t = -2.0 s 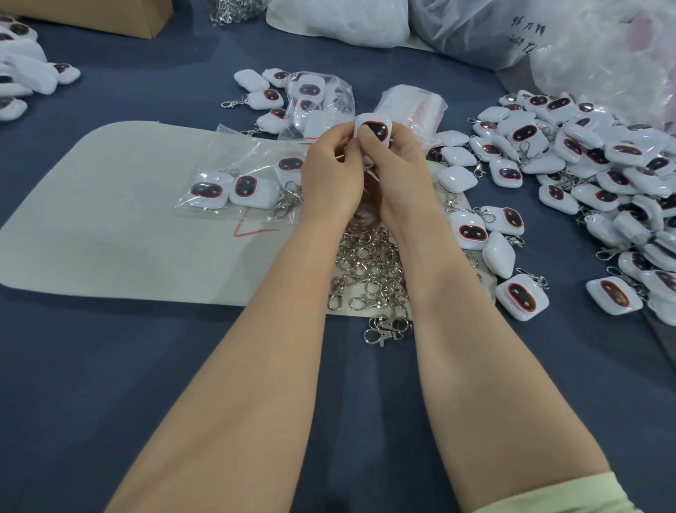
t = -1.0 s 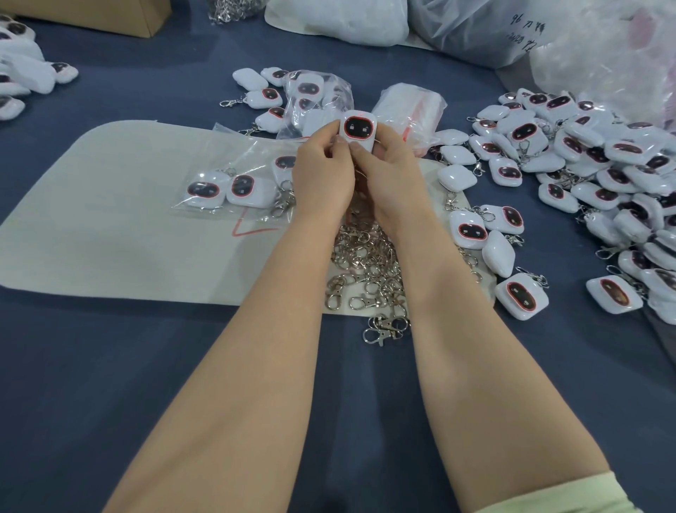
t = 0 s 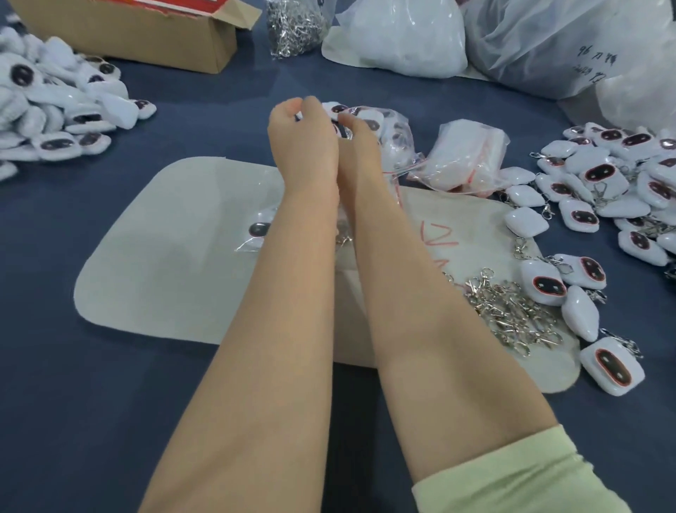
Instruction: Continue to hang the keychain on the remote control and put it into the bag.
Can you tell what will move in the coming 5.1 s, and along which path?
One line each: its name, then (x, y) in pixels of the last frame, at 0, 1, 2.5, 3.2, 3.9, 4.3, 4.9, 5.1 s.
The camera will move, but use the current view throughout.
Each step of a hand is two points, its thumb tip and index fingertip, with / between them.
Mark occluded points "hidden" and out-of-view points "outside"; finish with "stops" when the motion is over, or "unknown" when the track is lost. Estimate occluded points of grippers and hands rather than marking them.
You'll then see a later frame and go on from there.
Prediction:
white remote with keychain: (340, 129) (290, 138) stops
white remote with keychain: (526, 222) (534, 168) (452, 179) (449, 180) (433, 176) (427, 172) (458, 163) (465, 153)
clear zip bag of remotes: (264, 217) (315, 220) (316, 222) (316, 222) (315, 222) (313, 221) (310, 219) (308, 219)
left hand: (309, 117)/(307, 119) (404, 172)/(414, 170) (419, 184)/(432, 176) (424, 183)/(432, 175) (408, 178)/(420, 170) (401, 176)/(411, 167) (398, 208)/(386, 191) (393, 202)/(380, 191)
right hand: (328, 145)/(329, 131) (535, 160)/(524, 161) (425, 182)/(432, 183) (426, 179)/(428, 180) (433, 178)/(412, 178) (416, 196)/(406, 176) (448, 174)/(455, 164) (448, 164)/(460, 160)

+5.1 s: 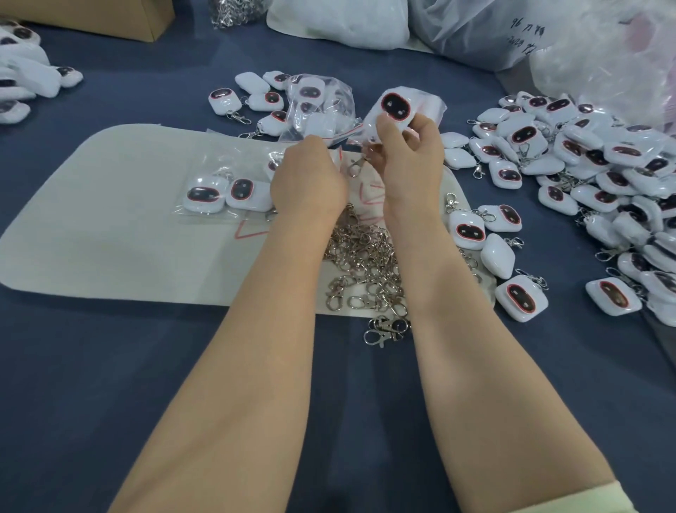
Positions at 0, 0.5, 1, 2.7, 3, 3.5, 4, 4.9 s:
white remote with keychain: (392, 111) (358, 143) hidden (233, 177) (240, 176) stops
white remote with keychain: (467, 230) (467, 230) (467, 230) (467, 230) (467, 230) (424, 189) (375, 144) (375, 145)
clear zip bag of remotes: (249, 184) (242, 182) (250, 180) (251, 195) (271, 194) stops
left hand: (332, 164)/(321, 155) (322, 129)/(324, 124) (342, 120)/(346, 122) (330, 127)/(333, 128) (363, 185)/(355, 186) (376, 166)/(382, 168) (355, 133)/(371, 157) (364, 146)/(366, 141)
right hand: (379, 123)/(390, 120) (334, 148)/(345, 138) (345, 137)/(338, 163) (350, 148)/(356, 138) (438, 184)/(438, 181) (402, 197)/(412, 177) (392, 150)/(385, 126) (356, 146)/(356, 154)

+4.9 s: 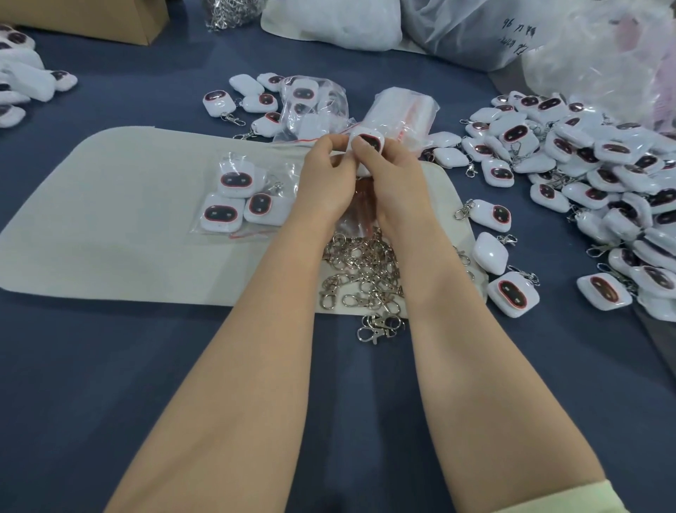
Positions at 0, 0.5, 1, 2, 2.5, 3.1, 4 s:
white remote with keychain: (365, 145) (363, 143) (358, 142) (353, 142) (400, 138) (397, 141) (400, 115)
left hand: (357, 146)/(359, 142) (350, 148)/(357, 138) (345, 152)/(353, 141) (337, 161)/(349, 146) (371, 175)/(351, 165) (351, 178)/(343, 175) (339, 168)/(338, 168)
right hand: (349, 146)/(349, 154) (350, 146)/(349, 150) (354, 146)/(345, 144) (349, 150)/(347, 144) (395, 135)/(395, 140) (394, 135)/(395, 142) (398, 114)/(399, 118)

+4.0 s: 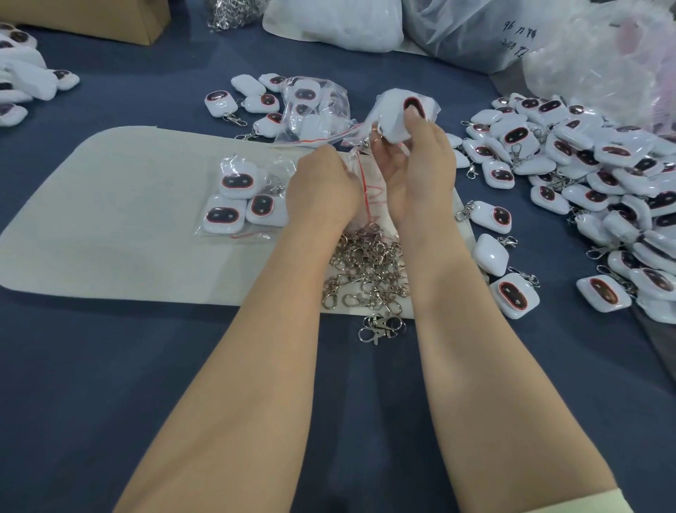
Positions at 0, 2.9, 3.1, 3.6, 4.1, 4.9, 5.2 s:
white remote with keychain: (240, 180) hidden hidden (211, 188) stops
white remote with keychain: (402, 116) hidden hidden (258, 174) stops
white remote with keychain: (490, 217) (490, 217) (493, 217) (500, 217) (468, 174) (379, 143) (382, 145)

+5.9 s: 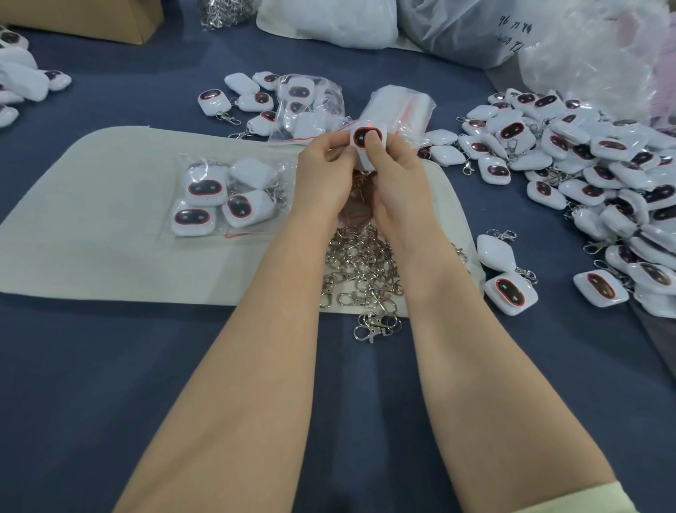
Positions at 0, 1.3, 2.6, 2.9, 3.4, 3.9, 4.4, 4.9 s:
white remote with keychain: (206, 187) (209, 189) (222, 187) stops
white remote with keychain: (252, 172) (260, 174) (270, 175) (271, 175) (271, 175) (270, 175) (259, 171) (254, 168)
white remote with keychain: (369, 142) (386, 134) (380, 137) (381, 137) (379, 137) (388, 131) (354, 137) (320, 155)
left hand: (354, 151)/(359, 138) (334, 175)/(324, 155) (341, 177)/(334, 160) (342, 180)/(331, 160) (342, 176)/(336, 172) (341, 177)/(334, 172) (317, 148)/(318, 135) (308, 112)/(314, 96)
right hand: (364, 143)/(354, 146) (373, 148)/(374, 149) (369, 147)/(369, 145) (368, 147)/(370, 145) (368, 148)/(370, 146) (376, 139)/(384, 132) (351, 149)/(359, 128) (329, 176)/(320, 184)

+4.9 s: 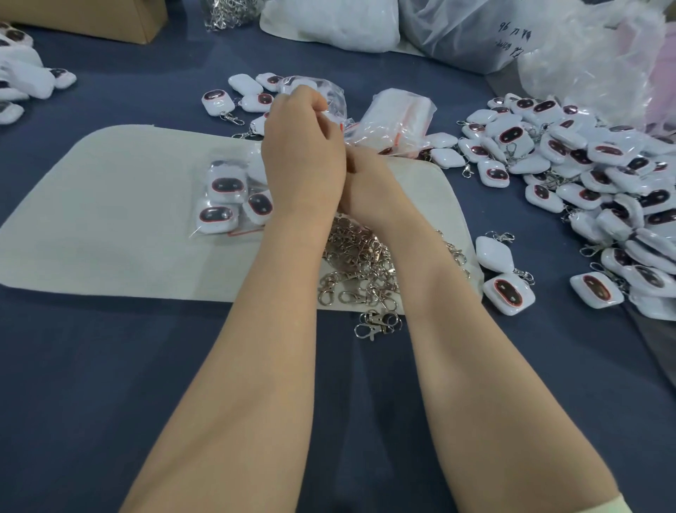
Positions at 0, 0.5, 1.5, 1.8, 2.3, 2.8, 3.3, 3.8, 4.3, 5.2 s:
white remote with keychain: (258, 167) (266, 170) (266, 169) (266, 170) (272, 170) (272, 171) (271, 170) (271, 169) (264, 163) (263, 168)
white remote with keychain: (322, 156) (291, 172) (292, 172) (291, 172) (303, 175) (301, 174) (300, 172) (298, 171) hidden hidden
white remote with keychain: (447, 158) (445, 155) (444, 161) (423, 155) (378, 141) (378, 146) (371, 145) (376, 139) (391, 132) (361, 132)
clear zip bag of remotes: (251, 193) (268, 192) (267, 192) (266, 192) (269, 193) (269, 193) (269, 193) (267, 192) (260, 194) (257, 192)
left hand: (312, 114)/(318, 98) (359, 164)/(350, 156) (358, 158)/(357, 162) (358, 159)/(357, 161) (357, 150)/(370, 138) (358, 152)/(367, 135) (357, 153)/(365, 130) (350, 146)/(358, 129) (346, 181)/(323, 170) (321, 131)/(320, 138)
right hand: (331, 177)/(323, 184) (416, 166)/(427, 153) (416, 158)/(436, 162) (428, 149)/(451, 146) (368, 146)/(363, 141) (362, 146)/(361, 144) (371, 148)/(354, 141) (363, 161)/(359, 144) (382, 145)/(387, 146) (349, 141)/(376, 132)

